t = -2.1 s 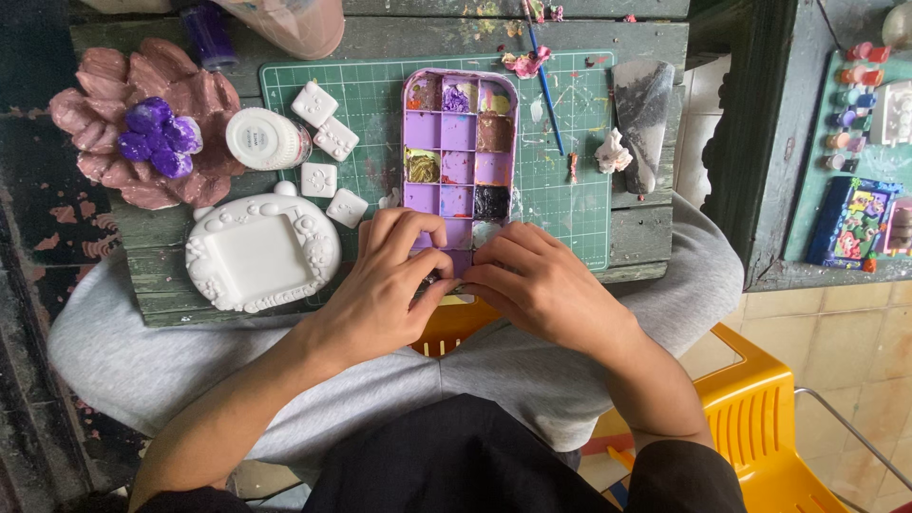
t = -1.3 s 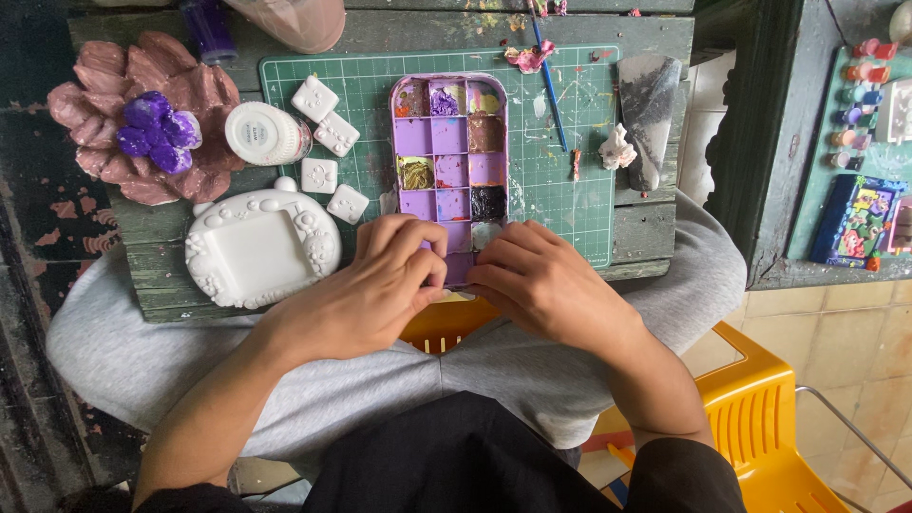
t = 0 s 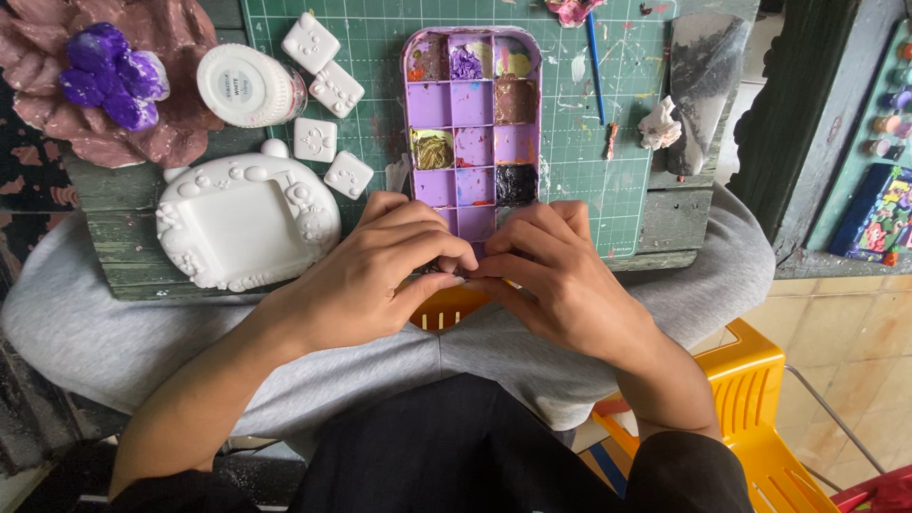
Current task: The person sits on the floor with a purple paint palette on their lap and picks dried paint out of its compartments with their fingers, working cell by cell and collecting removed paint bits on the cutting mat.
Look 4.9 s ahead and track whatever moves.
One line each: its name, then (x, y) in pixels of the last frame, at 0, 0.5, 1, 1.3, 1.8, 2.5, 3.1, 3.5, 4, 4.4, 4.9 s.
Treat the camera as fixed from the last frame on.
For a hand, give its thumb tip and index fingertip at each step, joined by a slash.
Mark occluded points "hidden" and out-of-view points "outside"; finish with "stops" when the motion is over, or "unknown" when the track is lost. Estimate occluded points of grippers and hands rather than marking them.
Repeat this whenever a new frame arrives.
purple paint palette: (472, 154) (475, 148) (468, 161) (467, 177) (451, 173) (450, 172) (472, 141) stops
left hand: (453, 287)/(463, 267) (453, 282)/(461, 260) (454, 298)/(443, 273) (451, 315)/(437, 283) (449, 321)/(438, 279) (430, 312)/(441, 295) (442, 281)/(454, 274) (450, 286)/(445, 261) (459, 275)/(443, 244) (463, 282)/(456, 257) (470, 292)/(468, 257)
right hand: (482, 292)/(477, 272) (491, 286)/(494, 269) (494, 302)/(474, 276) (487, 313)/(463, 294) (490, 313)/(464, 292) (489, 311)/(470, 290) (473, 291)/(459, 262) (472, 290)/(471, 269) (470, 283)/(468, 261) (462, 277)/(478, 253) (474, 262)/(478, 238)

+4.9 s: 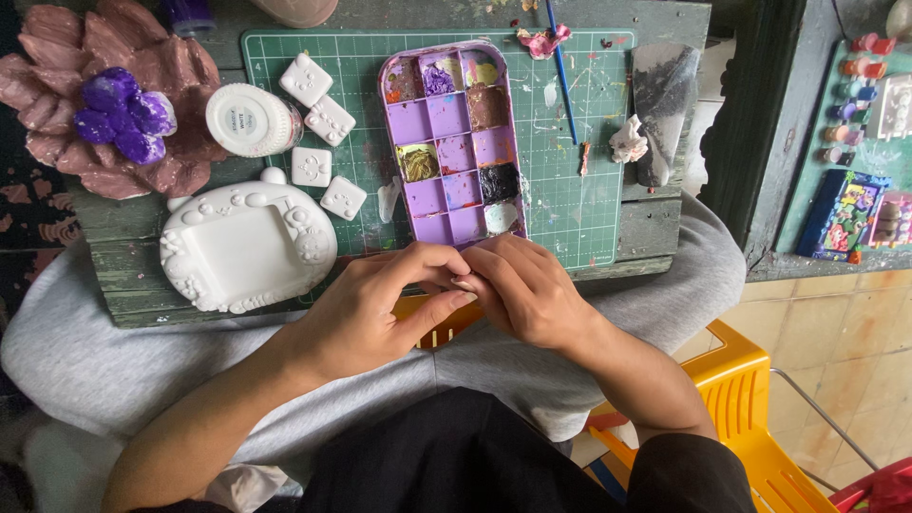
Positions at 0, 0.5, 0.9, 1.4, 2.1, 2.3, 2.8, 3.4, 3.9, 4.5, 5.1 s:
dark clump of dried paint: (462, 284) (535, 201) (571, 190) (536, 107) stops
left hand: (462, 304)/(459, 270) (438, 304)/(428, 269) (436, 300)/(437, 256) (451, 293)/(442, 250) (436, 285)/(430, 267) (434, 287)/(420, 263) (435, 283)/(421, 268) (433, 279)/(419, 268) (433, 283)/(422, 269) (432, 285)/(443, 245) (434, 282)/(443, 248)
right hand: (465, 275)/(468, 252) (533, 208)/(542, 193) (545, 186)/(559, 171) (492, 242)/(494, 218) (467, 285)/(461, 259) (449, 285)/(452, 250) (444, 283)/(450, 244) (442, 278)/(451, 245) (448, 283)/(455, 264) (454, 289)/(464, 269) (457, 292)/(465, 269)

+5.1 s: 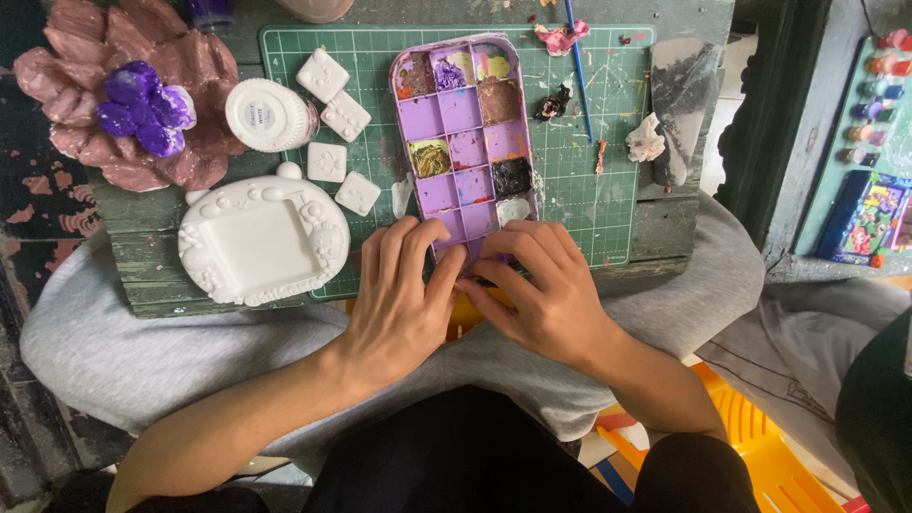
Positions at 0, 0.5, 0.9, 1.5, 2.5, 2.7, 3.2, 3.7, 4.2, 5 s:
left hand: (445, 278)/(455, 244) (448, 286)/(457, 248) (453, 284)/(456, 253) (454, 286)/(457, 246) (452, 284)/(453, 251) (453, 285)/(451, 250) (452, 282)/(446, 247) (451, 284)/(451, 249) (452, 284)/(446, 250) (446, 284)/(434, 247)

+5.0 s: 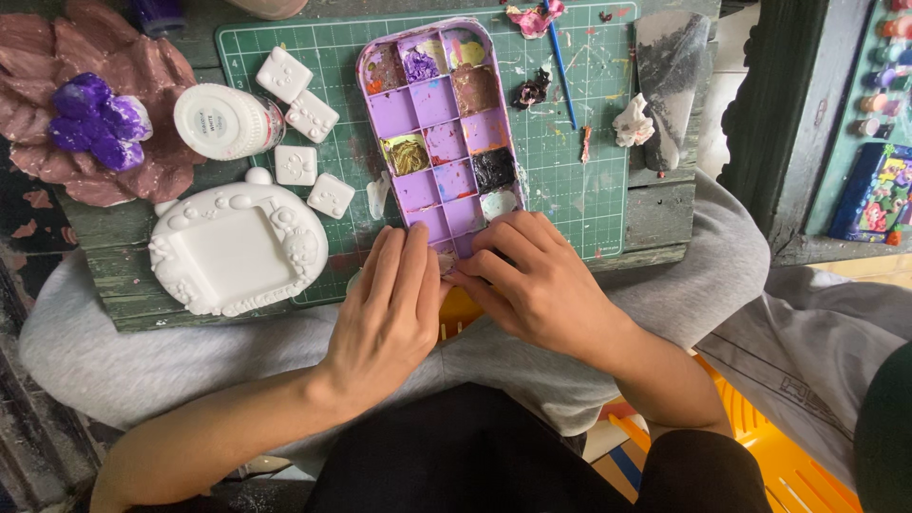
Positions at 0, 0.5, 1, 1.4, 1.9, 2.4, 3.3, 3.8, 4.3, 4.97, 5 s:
right hand: (466, 286)/(469, 268) (464, 287)/(470, 271) (464, 285)/(473, 270) (464, 284)/(471, 269) (465, 288)/(470, 269) (465, 288)/(467, 268) (464, 285)/(470, 269) (462, 286)/(463, 265) (456, 272)/(439, 253) (470, 278)/(451, 249) (470, 277)/(451, 248)

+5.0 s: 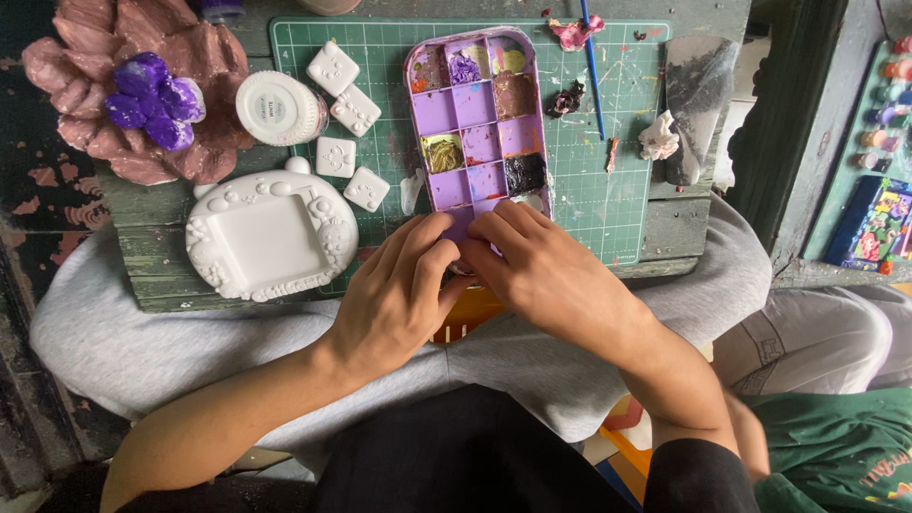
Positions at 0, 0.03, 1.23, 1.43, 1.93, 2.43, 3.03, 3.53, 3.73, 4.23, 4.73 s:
left hand: (463, 279)/(449, 246) (463, 279)/(449, 246) (454, 280)/(467, 251) (459, 279)/(463, 251) (462, 276)/(459, 248) (468, 276)/(461, 245) (466, 269)/(462, 250) (475, 264)/(474, 256) (468, 266)/(466, 256) (455, 265)/(461, 244) (466, 273)/(459, 262)
right hand: (489, 278)/(473, 248) (489, 277)/(474, 247) (504, 269)/(508, 243) (502, 273)/(516, 253) (505, 273)/(501, 250) (501, 270)/(492, 251) (497, 267)/(496, 243) (498, 264)/(495, 239) (497, 265)/(495, 238) (499, 266)/(496, 241) (499, 268)/(496, 245)

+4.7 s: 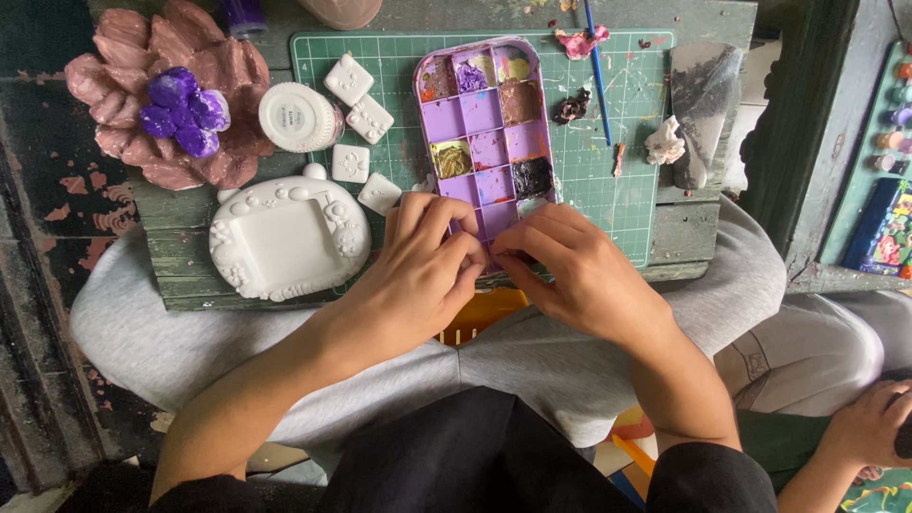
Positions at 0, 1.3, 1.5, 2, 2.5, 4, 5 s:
tiny pale paint flake: hidden (549, 222) (613, 160) hidden hidden hidden hidden
left hand: (475, 276)/(468, 265) (480, 271)/(484, 253) (480, 293)/(467, 261) (459, 285)/(459, 268) (462, 287)/(457, 262) (462, 284)/(450, 265) (462, 287)/(464, 254)
right hand: (508, 270)/(504, 248) (551, 217)/(586, 209) (599, 157)/(624, 148) (510, 276)/(501, 258) (485, 297)/(479, 244) (489, 292)/(481, 249) (474, 302)/(476, 265)

